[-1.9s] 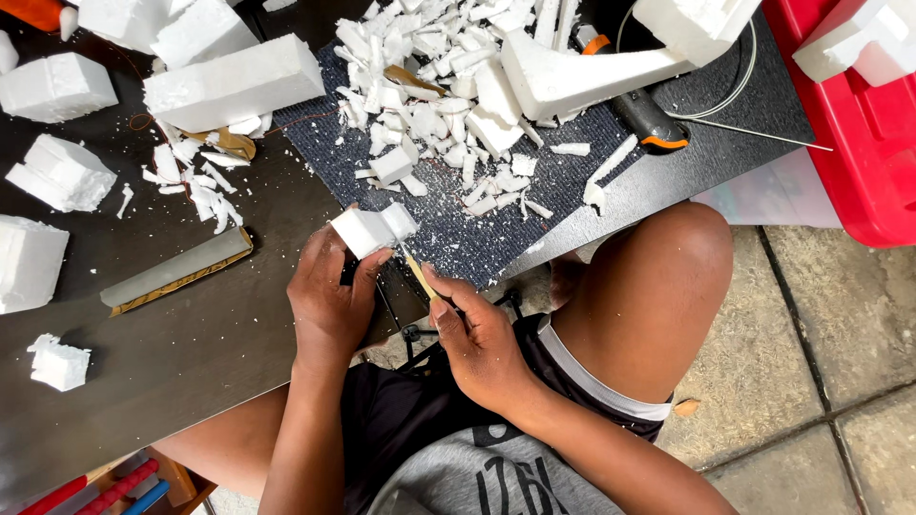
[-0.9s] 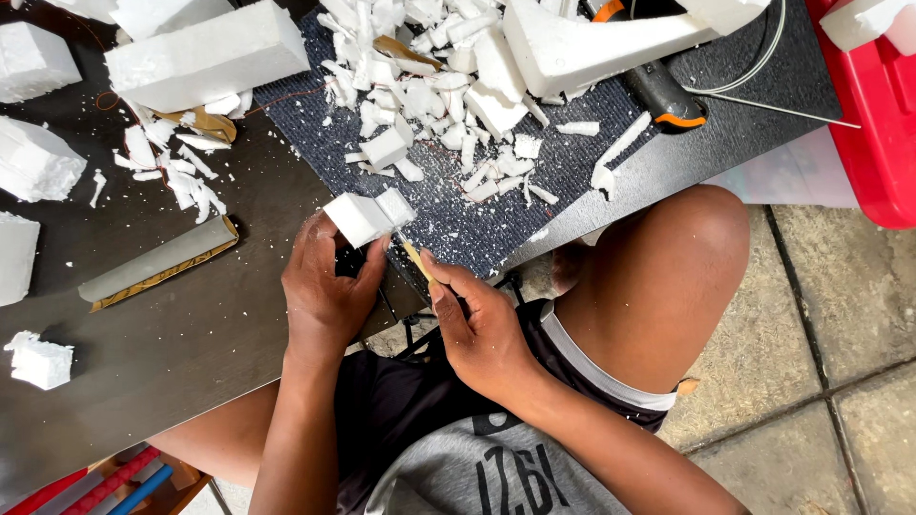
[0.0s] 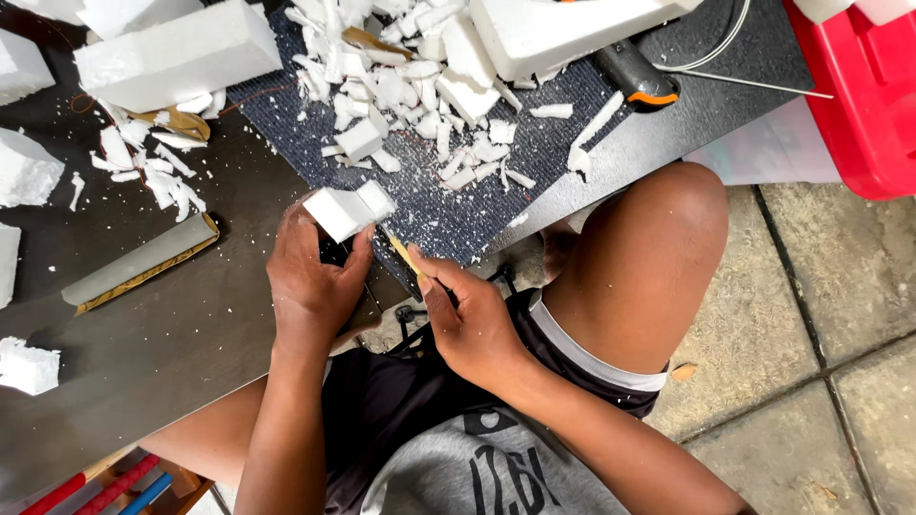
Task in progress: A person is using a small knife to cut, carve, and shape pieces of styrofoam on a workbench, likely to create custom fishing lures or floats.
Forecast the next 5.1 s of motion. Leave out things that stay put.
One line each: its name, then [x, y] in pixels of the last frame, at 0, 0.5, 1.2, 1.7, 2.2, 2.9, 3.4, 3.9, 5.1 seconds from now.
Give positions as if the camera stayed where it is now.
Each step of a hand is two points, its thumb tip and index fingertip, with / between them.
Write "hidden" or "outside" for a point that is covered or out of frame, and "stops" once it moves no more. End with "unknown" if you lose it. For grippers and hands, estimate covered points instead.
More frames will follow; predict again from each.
yellow utility knife: [404, 255] [409, 257] [430, 279] [445, 270] [493, 216] [478, 96] [507, 86] [528, 87] [467, 113]
trimmed white styrofoam slab: [341, 213] [344, 216] [322, 209] [306, 181] outside [131, 20] stops
small square styrofoam offcut: [376, 200] [374, 199] [371, 196] [371, 196] [371, 196] [396, 178] [378, 36] stops
left hand: [372, 220]/[331, 206] [371, 222]/[330, 205] [359, 224]/[312, 214] [309, 227]/[291, 182] [120, 51]/outside [391, 197]/[394, 164] [387, 99]/outside [611, 317]/[565, 306] [490, 268]/[476, 229]
right hand: [426, 275]/[406, 242] [432, 282]/[413, 255] [453, 300]/[434, 273] [474, 295]/[455, 264] [512, 250]/[498, 210] [504, 117]/[489, 72] [534, 119]/[521, 80] [548, 116]/[531, 74] [488, 144]/[472, 100]

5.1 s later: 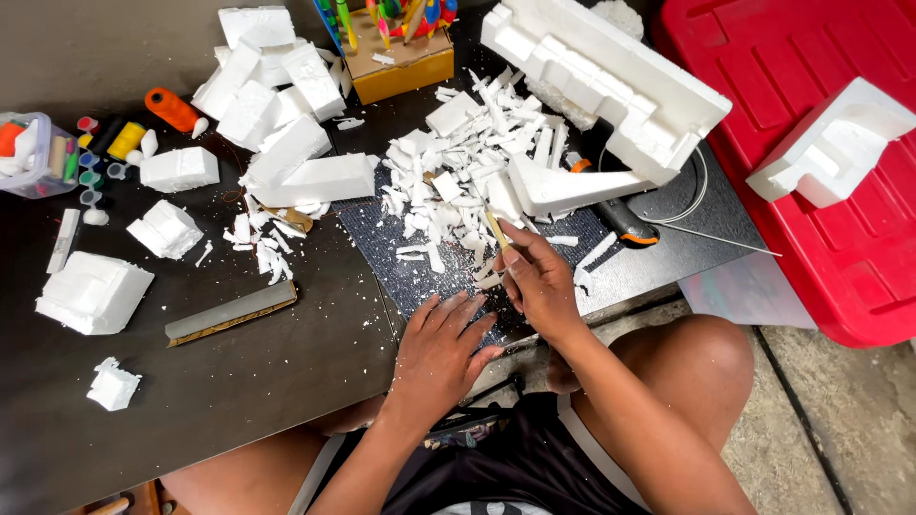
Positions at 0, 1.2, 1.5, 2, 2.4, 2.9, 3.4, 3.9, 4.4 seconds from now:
yellow utility knife: [497, 232] [514, 213] [514, 217] [501, 214] [507, 212] [507, 213] [502, 216] [511, 215] [531, 215]
left hand: [502, 350]/[494, 317] [429, 258]/[416, 230] [427, 254]/[416, 233] [420, 244]/[415, 235] [407, 235]/[408, 233] [404, 239]/[405, 246] [402, 249]/[408, 247] [394, 242]/[407, 236] [452, 210]/[439, 200]
right hand: [510, 254]/[501, 224] [529, 239]/[521, 207] [530, 240]/[522, 209] [517, 236]/[508, 207] [522, 235]/[514, 205] [520, 235]/[512, 206] [517, 238]/[510, 210] [524, 240]/[517, 211] [550, 243]/[543, 212]

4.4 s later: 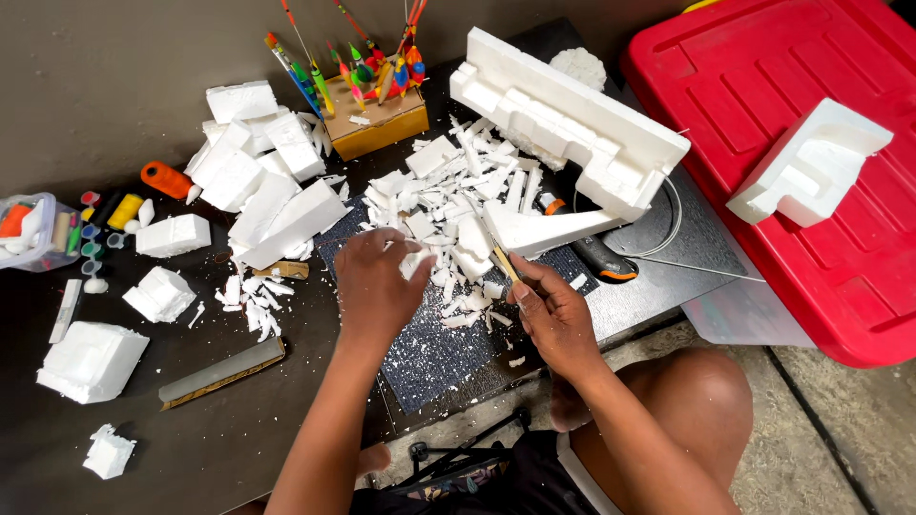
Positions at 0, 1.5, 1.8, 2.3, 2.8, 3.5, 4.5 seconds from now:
yellow utility knife: [502, 260] [431, 344] [422, 342] [420, 348] [387, 320] [391, 274] [405, 280]
left hand: [430, 259]/[416, 250] [430, 377]/[442, 358] [427, 381]/[422, 360] [431, 374]/[435, 346] [389, 351]/[403, 325] [405, 320]/[371, 280] [413, 344]/[416, 328]
right hand: [523, 287]/[514, 257] [439, 357]/[456, 387] [435, 363]/[412, 368] [438, 382]/[421, 333] [448, 376]/[426, 346] [489, 348]/[469, 321] [620, 282]/[623, 264]

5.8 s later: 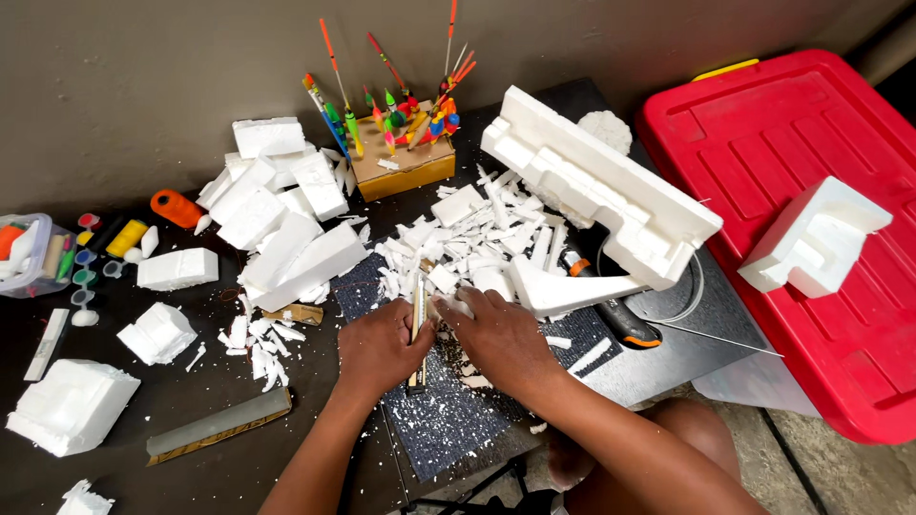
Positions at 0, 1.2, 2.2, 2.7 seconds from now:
yellow utility knife: [418, 326] [403, 322] [409, 310] [406, 312]
trimmed white styrofoam slab: [282, 252] [282, 252] [278, 236] [204, 217]
left hand: [432, 324]/[407, 333] [402, 312]/[406, 300] [280, 281]/[273, 237] [176, 264]/[134, 223]
right hand: [462, 324]/[445, 307] [416, 358]/[413, 326] [425, 341]/[419, 333] [422, 341]/[414, 333]

